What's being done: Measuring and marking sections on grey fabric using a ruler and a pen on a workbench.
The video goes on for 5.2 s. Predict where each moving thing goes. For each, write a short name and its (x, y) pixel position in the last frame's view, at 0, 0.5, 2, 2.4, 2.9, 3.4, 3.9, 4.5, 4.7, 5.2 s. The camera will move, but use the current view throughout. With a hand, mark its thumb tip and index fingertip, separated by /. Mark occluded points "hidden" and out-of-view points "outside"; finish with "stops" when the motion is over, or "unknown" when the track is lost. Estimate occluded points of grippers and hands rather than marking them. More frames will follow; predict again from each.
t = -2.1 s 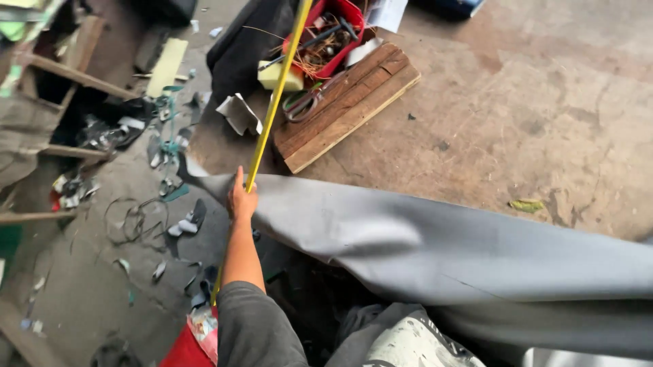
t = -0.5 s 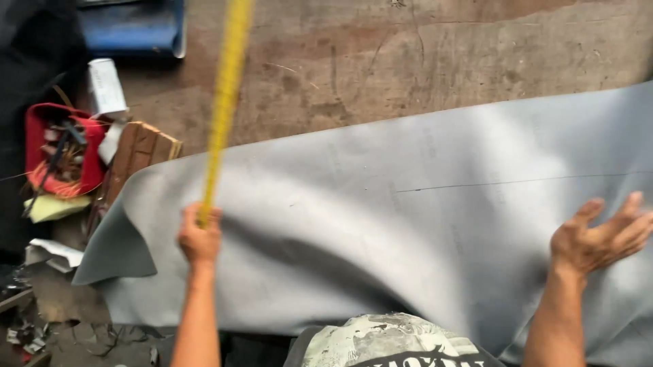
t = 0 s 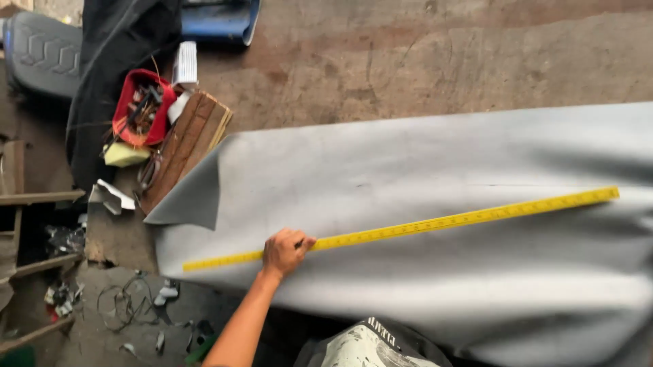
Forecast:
long yellow ruler: (393, 231) (387, 223) (373, 205) (373, 205) (356, 215) (345, 236) (321, 244) (323, 244) (327, 239) (321, 238)
grey fabric sheet: (459, 219) (444, 232) (476, 246) (429, 253) (375, 247) (331, 242) (341, 239) (369, 236) stops
dark pen: (299, 245) (244, 267) hidden hidden hidden hidden hidden hidden hidden (168, 266)
left hand: (314, 239)/(300, 248) (281, 231)/(276, 221) (244, 314)/(252, 320) (231, 285)/(219, 276) (176, 248)/(175, 245) (167, 251)/(170, 246) (191, 262)/(186, 257) (189, 258)/(177, 248) (181, 259)/(175, 251) (181, 256)/(177, 255)

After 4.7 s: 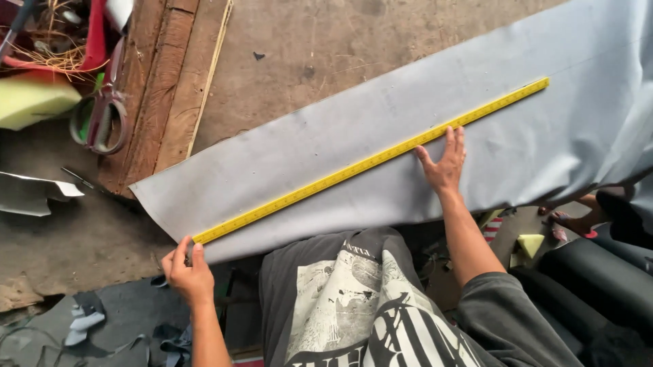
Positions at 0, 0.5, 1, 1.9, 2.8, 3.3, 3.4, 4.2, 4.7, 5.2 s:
long yellow ruler: (393, 153) (388, 154) (385, 155) (370, 162) (372, 160) (393, 153) (395, 153) (399, 151) stops
left hand: (200, 245)/(188, 238) (200, 241)/(195, 241) (197, 243)/(195, 242) (202, 239)/(197, 243) stops

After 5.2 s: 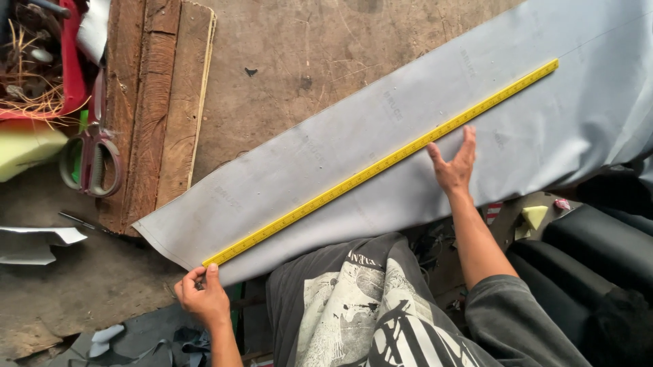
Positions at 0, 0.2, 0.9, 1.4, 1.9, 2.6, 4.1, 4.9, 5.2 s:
long yellow ruler: (406, 151) (408, 150) (400, 148) (375, 168) (351, 190) (332, 201) (374, 214) (454, 225) (465, 217)
grey fabric sheet: (459, 127) (459, 127) (454, 136) (421, 150) stops
dark pen: (200, 282) hidden hidden hidden hidden hidden (144, 273) hidden hidden
left hand: (212, 265)/(204, 270) (212, 265)/(198, 262) (212, 267)/(200, 256) (205, 273)/(192, 265) (194, 282)/(188, 271) (188, 283)/(196, 266) (170, 277)/(180, 260) (390, 104)/(391, 90) (406, 93)/(403, 81)
right hand: (432, 145)/(468, 129) (463, 169)/(493, 174) (460, 206)/(455, 214) (330, 231)/(365, 233) (275, 237)/(307, 217) (271, 235)/(299, 215) (318, 227)/(341, 205) (437, 197)/(450, 210) (451, 189)/(457, 197)

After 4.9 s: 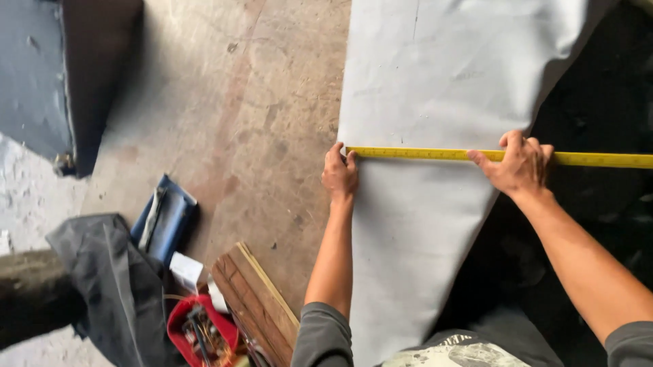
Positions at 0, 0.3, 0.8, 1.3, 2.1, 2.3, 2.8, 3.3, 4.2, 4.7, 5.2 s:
long yellow ruler: (520, 157) (507, 146) (488, 135) (460, 129) (469, 128) (488, 130) (504, 133) (496, 135) (403, 283) (397, 276) (392, 273)
dark pen: hidden hidden (340, 154) (336, 150) (336, 151) (336, 152) (337, 149) (328, 290) hidden hidden hidden
left hand: (351, 155)/(343, 148) (346, 142)/(339, 138) (349, 141)/(336, 137) (344, 136)/(335, 137) (343, 138)/(335, 136) (345, 139)/(335, 138) (346, 137)/(331, 130) (371, 250)/(358, 252) outside outside outside
right hand: (469, 157)/(504, 147) (461, 144)/(483, 138) (457, 144)/(481, 140) (451, 144)/(477, 140) (446, 141)/(472, 139) (449, 142)/(475, 141) (449, 142)/(474, 143) (436, 188)/(457, 164) (399, 320)/(403, 278) (392, 319)/(395, 276) (391, 300)/(395, 268)

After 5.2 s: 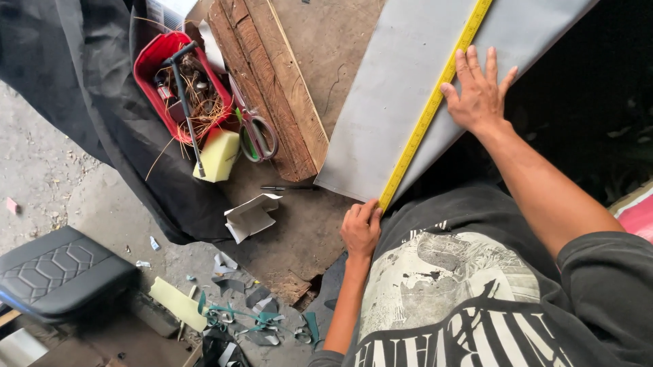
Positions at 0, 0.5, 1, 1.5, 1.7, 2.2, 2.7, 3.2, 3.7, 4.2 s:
long yellow ruler: (461, 49) (460, 49) (463, 43) (478, 14) (480, 11) stops
right hand: (444, 85)/(459, 52) (444, 82)/(462, 49) (445, 82)/(463, 49) (451, 57)/(475, 15) (452, 58)/(475, 16) (451, 57)/(475, 15) (451, 56)/(476, 16) (437, 86)/(475, 15) (438, 86)/(476, 15) (437, 95)/(476, 15)

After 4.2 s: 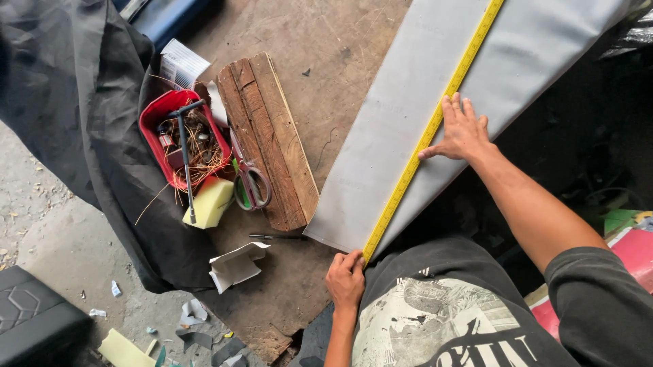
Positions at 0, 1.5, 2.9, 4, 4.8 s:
long yellow ruler: (449, 93) (448, 100) (443, 107) (453, 89) (454, 89)
left hand: (360, 260)/(362, 254) (337, 247)/(340, 244) (367, 267)/(358, 260) (364, 262)/(361, 256) (365, 262)/(362, 256)
right hand: (417, 157)/(448, 97) (420, 157)/(448, 100) (420, 157)/(449, 96) (418, 157)/(452, 96) (439, 131)/(473, 90)

